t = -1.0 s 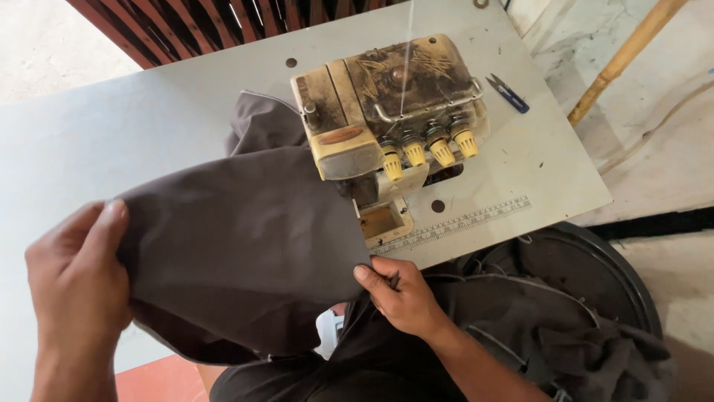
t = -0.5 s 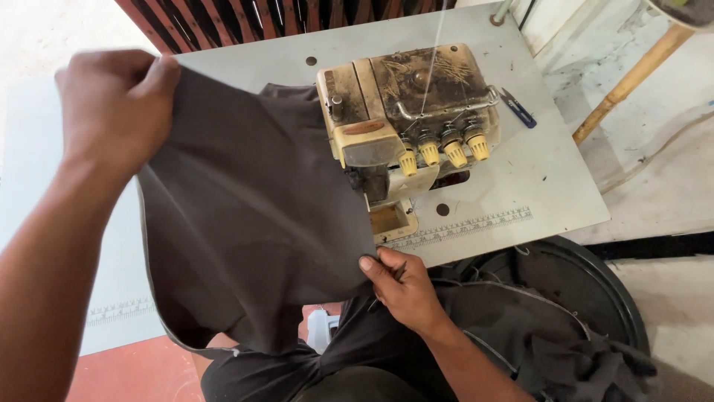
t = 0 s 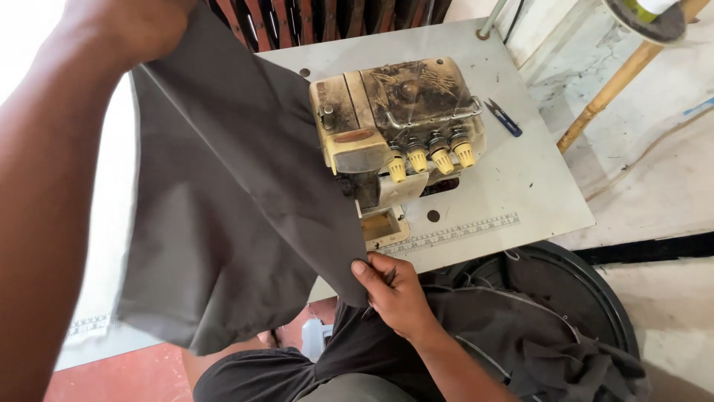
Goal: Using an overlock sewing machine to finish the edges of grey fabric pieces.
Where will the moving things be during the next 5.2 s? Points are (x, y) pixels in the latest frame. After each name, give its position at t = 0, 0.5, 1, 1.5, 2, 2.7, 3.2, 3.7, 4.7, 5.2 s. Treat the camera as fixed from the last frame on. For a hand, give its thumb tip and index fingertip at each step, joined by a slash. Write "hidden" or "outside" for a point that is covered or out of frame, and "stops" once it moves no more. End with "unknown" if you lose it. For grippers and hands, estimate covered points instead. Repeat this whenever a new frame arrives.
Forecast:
grey fabric piece: (229, 184) (238, 201) (229, 196) (208, 199) (195, 225) (213, 217) (231, 220) (229, 213) (266, 243) (263, 242)
black scissors: (387, 280) (378, 270) (366, 269) (383, 299) (380, 215) (389, 268) (384, 261) (390, 253) (389, 257) (393, 260)
left hand: (206, 12)/(179, 2) (340, 239)/(348, 230) (328, 253)/(339, 211) (325, 225)/(320, 176) (293, 237)/(296, 224) (334, 239)/(334, 214) (357, 233)/(346, 197) (361, 240)/(343, 199) unknown
right hand: (355, 265)/(380, 288) (349, 252)/(357, 275) (346, 217)/(341, 245) (385, 290)/(371, 279) (355, 222)/(357, 206) (358, 255)/(358, 230) (357, 252)/(352, 257) (364, 245)/(357, 247) (354, 249)/(354, 243) (361, 251)/(359, 239)

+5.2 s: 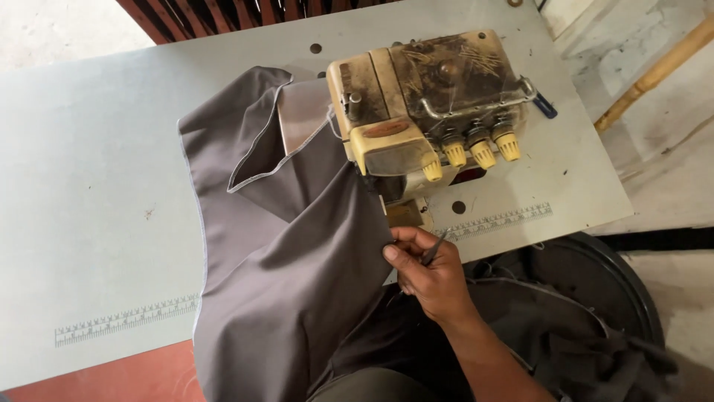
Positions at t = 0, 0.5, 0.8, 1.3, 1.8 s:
grey fabric piece: (284, 240) (283, 226) (276, 213) (293, 167) (270, 157)
black scissors: (425, 259) (416, 267) (418, 268) (414, 261) (410, 240)
right hand: (390, 250)/(387, 235) (387, 255)/(383, 242) (385, 252)/(384, 253) (382, 244)/(376, 244) (383, 210)/(389, 234)

